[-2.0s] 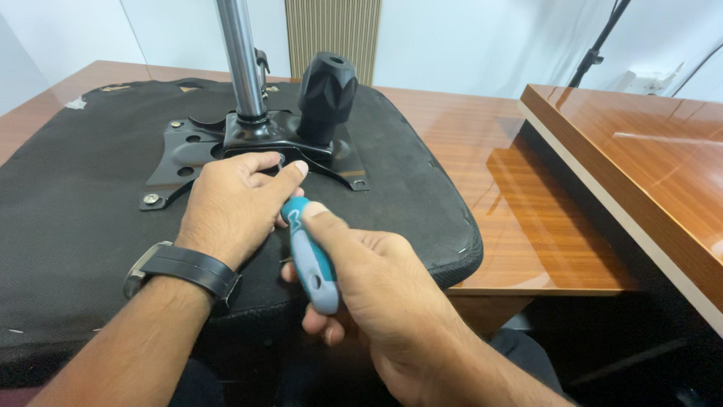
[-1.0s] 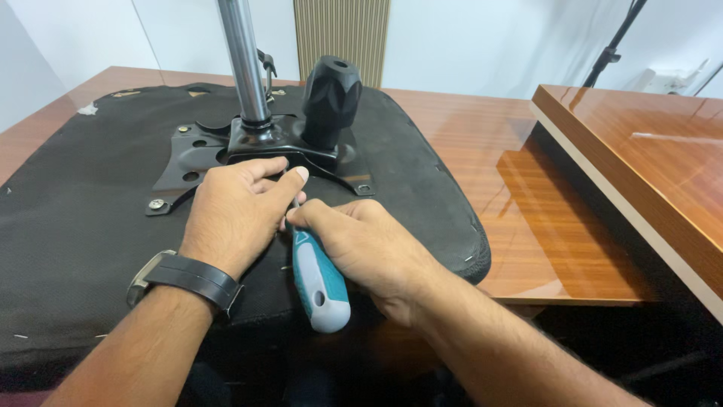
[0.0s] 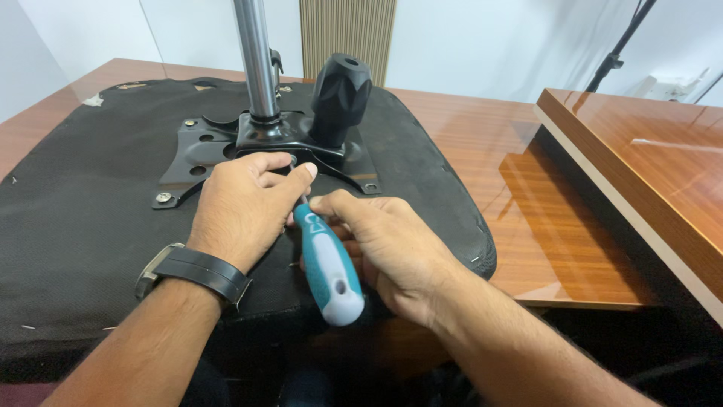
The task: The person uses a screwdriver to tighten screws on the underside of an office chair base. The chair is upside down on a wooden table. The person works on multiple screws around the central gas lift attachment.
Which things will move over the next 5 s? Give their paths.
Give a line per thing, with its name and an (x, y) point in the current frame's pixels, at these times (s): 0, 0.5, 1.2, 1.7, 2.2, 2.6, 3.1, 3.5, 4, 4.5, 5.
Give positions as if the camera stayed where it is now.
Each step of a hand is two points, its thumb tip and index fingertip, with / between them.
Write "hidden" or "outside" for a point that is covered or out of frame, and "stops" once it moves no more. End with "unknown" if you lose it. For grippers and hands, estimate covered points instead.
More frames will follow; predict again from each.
teal and grey screwdriver: (322, 253) (333, 249) (336, 241) (332, 248) (337, 247) (335, 255) (334, 251) (331, 259) (337, 252) (330, 242) (338, 247)
right hand: (318, 201)/(301, 227) (307, 207)/(297, 220) (324, 191)/(300, 214) (311, 211)/(313, 218) (315, 195)/(317, 211) (300, 212)/(319, 215) (314, 205)/(307, 229) (308, 220)/(314, 223) (316, 208)/(313, 220) (324, 196)/(295, 223) (323, 207)/(308, 210)

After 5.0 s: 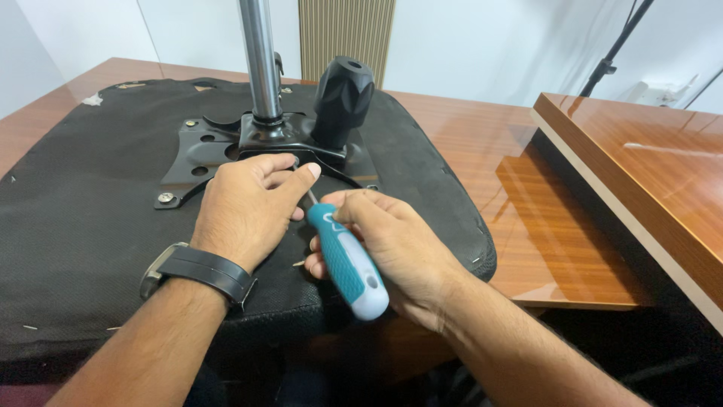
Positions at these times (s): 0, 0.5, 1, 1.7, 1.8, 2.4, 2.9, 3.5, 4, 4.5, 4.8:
teal and grey screwdriver: (340, 249) (334, 255) (324, 260) (319, 260) (288, 253) (270, 271) (315, 265) (306, 272) (307, 267) (290, 249) (297, 243)
left hand: (313, 171)/(291, 163) (311, 170)/(291, 161) (310, 173)/(292, 160) (308, 169)/(297, 165) (298, 161)/(301, 169) (231, 165)/(230, 178) (248, 171)/(232, 163) (249, 179)/(247, 169) (251, 180)/(248, 172) (232, 162)/(233, 173) (257, 175)/(255, 184)
right hand: (325, 209)/(310, 212) (318, 215)/(308, 235) (305, 218)/(300, 235) (293, 201)/(285, 223) (251, 202)/(252, 219) (258, 214)/(273, 216) (289, 192)/(282, 210) (267, 202)/(262, 219) (267, 200)/(263, 214) (251, 199)/(247, 208) (260, 178)/(244, 198)

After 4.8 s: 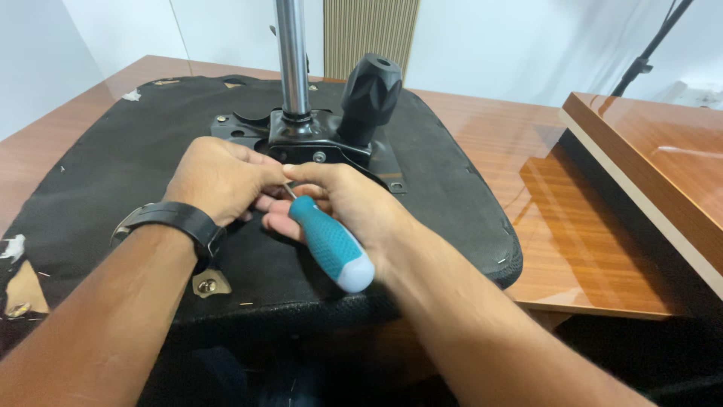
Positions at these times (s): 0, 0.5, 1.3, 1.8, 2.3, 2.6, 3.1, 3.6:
teal and grey screwdriver: (322, 233) (312, 254) (371, 240) (352, 263) (349, 264) (336, 263) (332, 263) (345, 258)
left hand: (284, 166)/(282, 174) (284, 166)/(278, 174) (328, 171)/(314, 169) (330, 174)/(316, 164) (330, 172)/(318, 167) (330, 171)/(326, 174) (332, 171)/(333, 192) (329, 168)/(331, 176)
right hand: (289, 168)/(273, 187) (291, 229)/(290, 249) (348, 204)/(356, 197) (324, 226)/(334, 218) (314, 209)/(331, 223) (312, 197)/(323, 225) (317, 184)/(303, 212) (318, 196)/(315, 214)

